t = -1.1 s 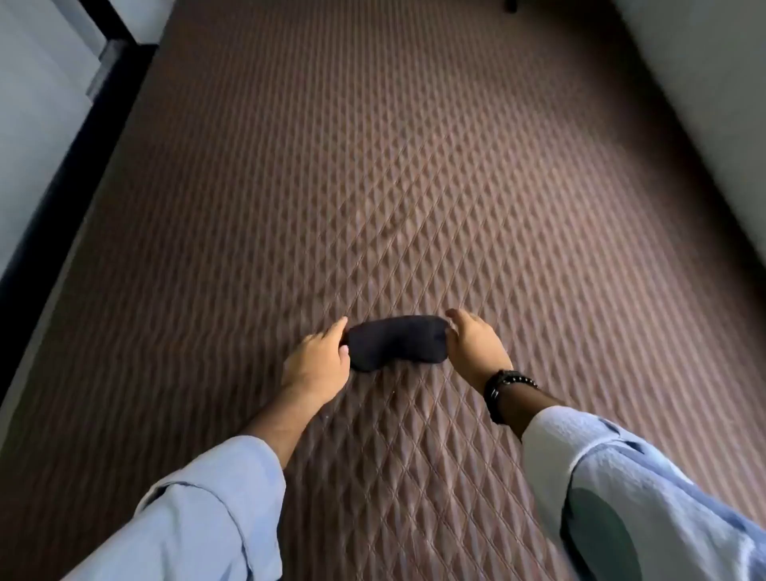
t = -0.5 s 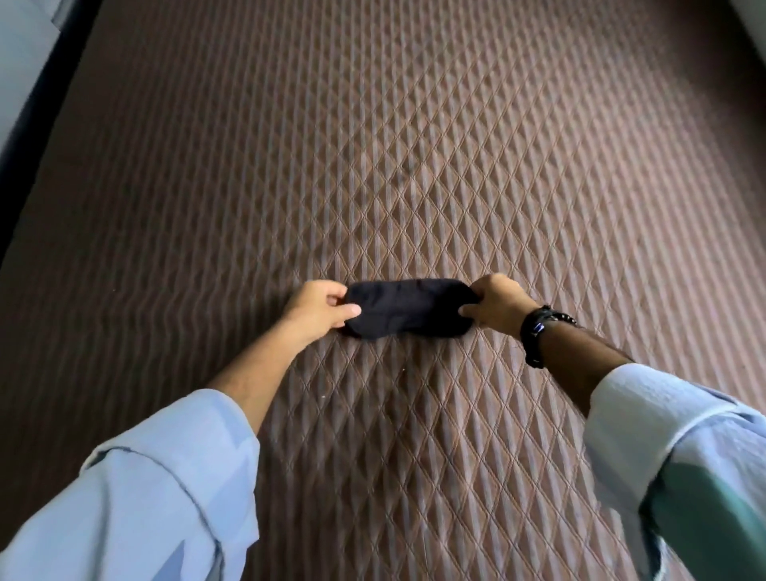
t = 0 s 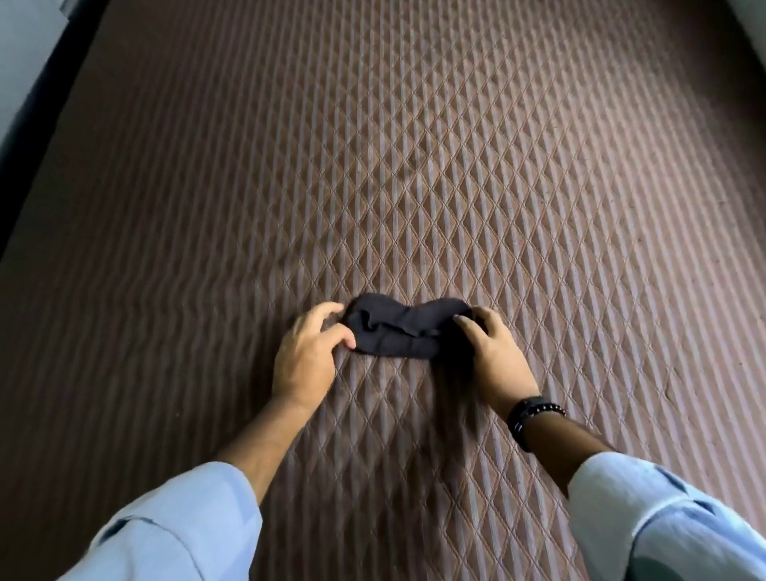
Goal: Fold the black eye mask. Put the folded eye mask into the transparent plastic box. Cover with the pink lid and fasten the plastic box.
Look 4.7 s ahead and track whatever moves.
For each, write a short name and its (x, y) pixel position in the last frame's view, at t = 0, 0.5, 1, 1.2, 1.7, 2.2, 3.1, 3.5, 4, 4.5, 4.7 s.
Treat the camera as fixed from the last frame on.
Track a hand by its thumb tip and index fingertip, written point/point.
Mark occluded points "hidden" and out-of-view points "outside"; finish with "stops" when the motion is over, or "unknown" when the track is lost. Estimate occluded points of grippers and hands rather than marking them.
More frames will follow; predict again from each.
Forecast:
black eye mask: (407, 327) (413, 330) (446, 336) (448, 335) outside hidden hidden hidden hidden hidden hidden
left hand: (327, 345)/(349, 344) (356, 309)/(355, 313) (421, 331)/(428, 326) (421, 345)/(436, 328) (763, 426)/outside unknown
right hand: (449, 340)/(442, 331) (459, 331)/(466, 332) (487, 315)/(468, 330) (454, 334)/(460, 331) outside unknown

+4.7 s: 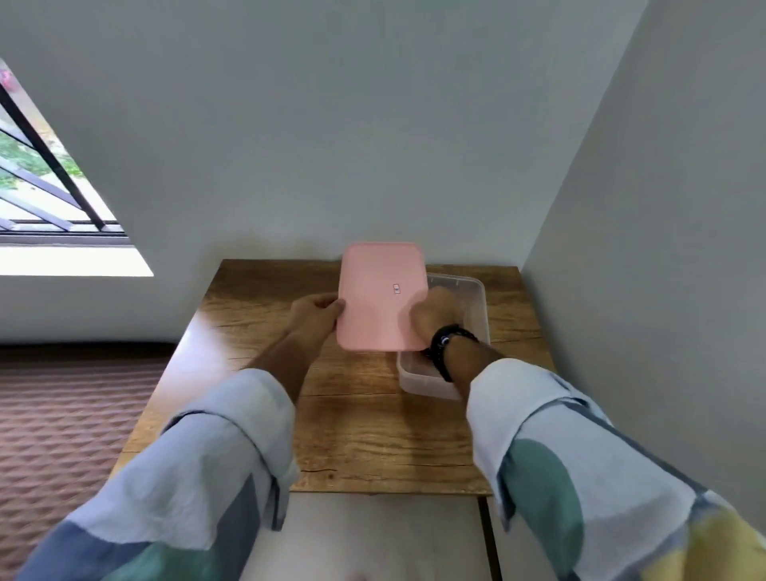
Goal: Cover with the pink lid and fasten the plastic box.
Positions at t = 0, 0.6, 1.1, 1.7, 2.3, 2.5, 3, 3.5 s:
pink lid: (383, 296) (443, 327) (446, 328) (444, 330) (438, 330) stops
left hand: (341, 305)/(340, 299) (402, 320)/(402, 318) (404, 321)/(401, 302) (403, 324)/(396, 331) (402, 291)/(399, 274) (403, 284)/(405, 270) (406, 285)/(403, 269) (393, 324)/(389, 336)
right hand: (426, 304)/(423, 306) (494, 335)/(488, 333) (488, 328)/(485, 336) (485, 338)/(478, 363) (478, 290)/(480, 291) (472, 296)/(475, 277) (469, 299)/(483, 283) (469, 313)/(476, 317)

